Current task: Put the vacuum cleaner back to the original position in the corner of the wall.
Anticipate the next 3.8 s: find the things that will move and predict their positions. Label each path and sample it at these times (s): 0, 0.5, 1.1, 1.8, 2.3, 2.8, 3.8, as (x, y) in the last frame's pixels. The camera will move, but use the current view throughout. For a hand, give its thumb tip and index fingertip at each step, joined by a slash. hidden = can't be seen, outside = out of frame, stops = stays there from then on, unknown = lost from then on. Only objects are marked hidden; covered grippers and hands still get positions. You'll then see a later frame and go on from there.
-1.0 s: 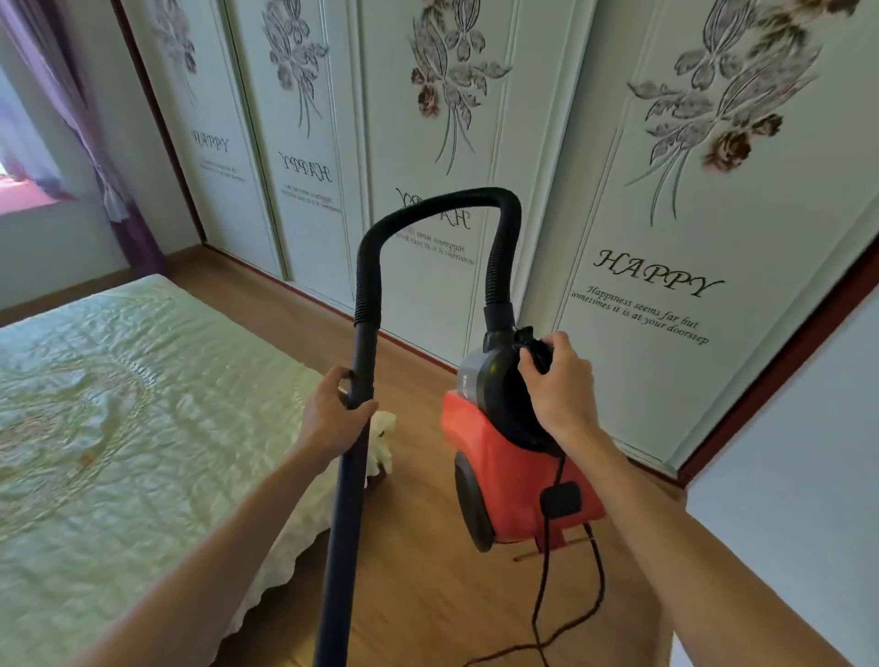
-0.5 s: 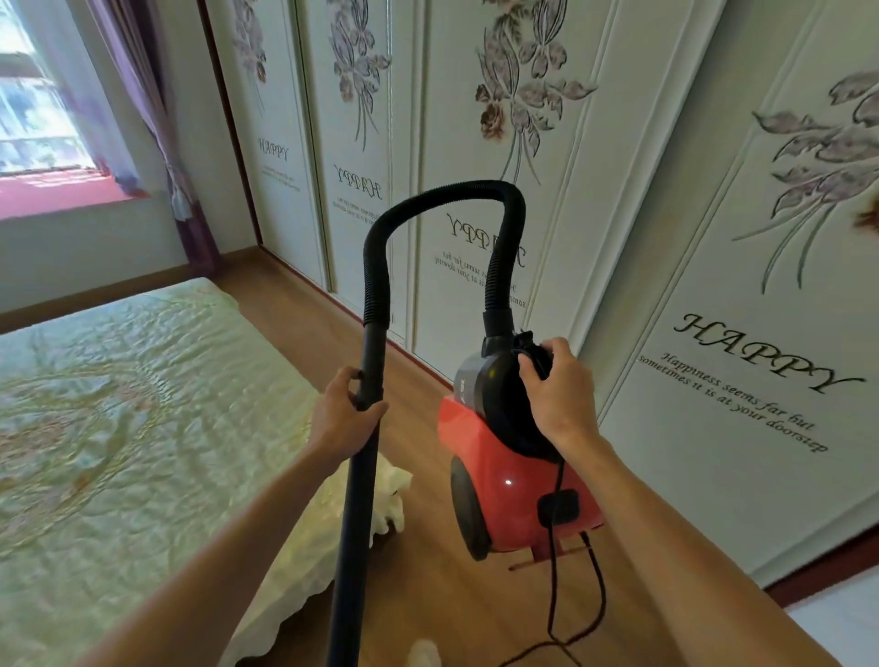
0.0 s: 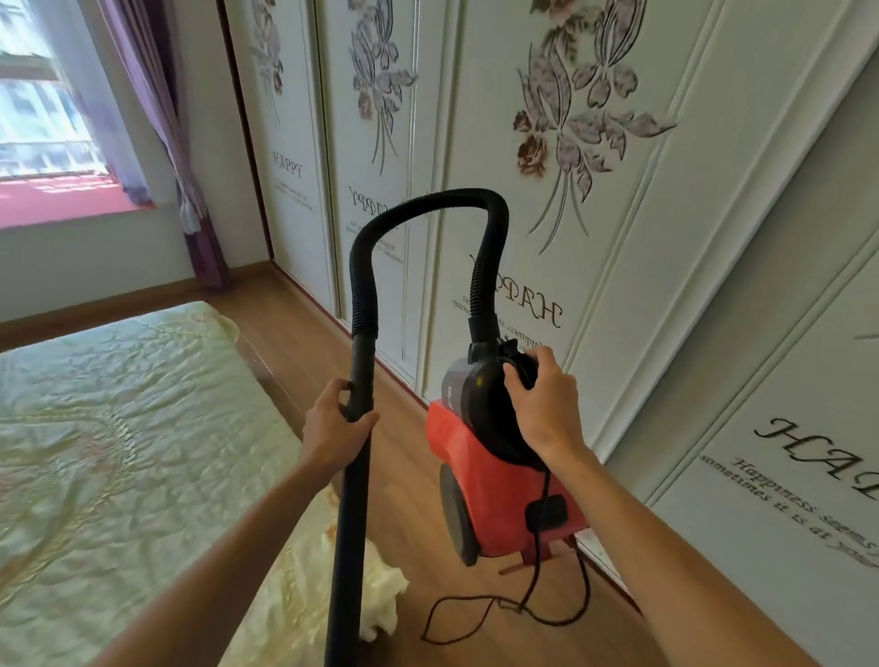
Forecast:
red and black vacuum cleaner with hose: (503, 465) (443, 338) (398, 266) (340, 208) (321, 183) (302, 172) (265, 175)
left hand: (377, 407)/(356, 383) (364, 316)/(343, 305) (338, 254)/(318, 248) (286, 203)/(271, 197) (275, 173)/(263, 168) (264, 162)/(254, 158) (237, 169)/(228, 168)
right hand: (509, 361)/(522, 353) (441, 263)/(449, 261) (386, 214)/(391, 215) (329, 168)/(333, 169) (309, 149)/(313, 151) (292, 143)/(296, 145) (260, 158)/(263, 158)

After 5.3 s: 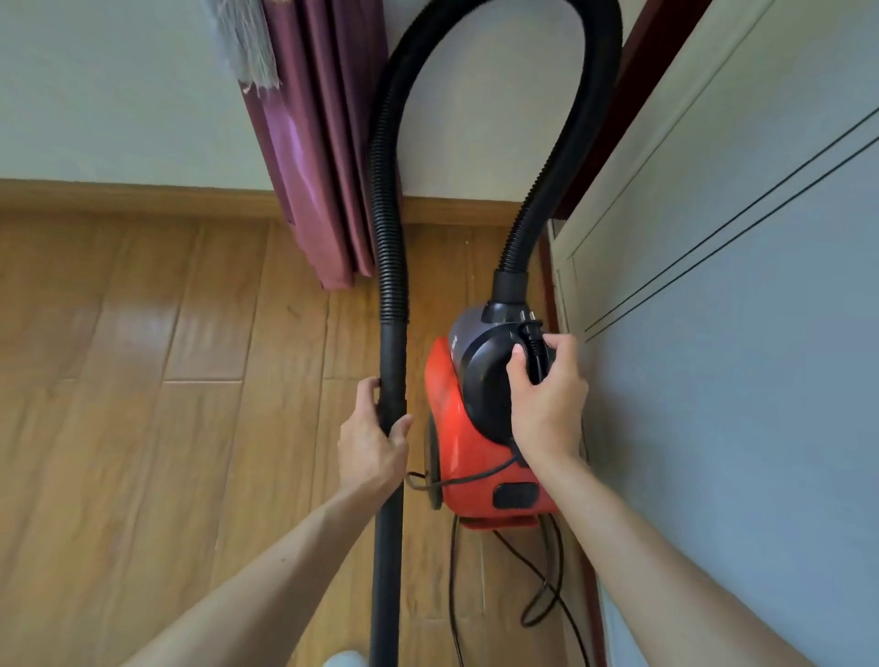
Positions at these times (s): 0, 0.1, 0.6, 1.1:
left hand: (408, 414)/(386, 382) (412, 409)/(390, 380) (402, 420)/(386, 397) (390, 419)/(362, 390)
right hand: (521, 346)/(534, 345) (512, 353)/(523, 352) (507, 349)/(518, 352) (507, 368)/(526, 361)

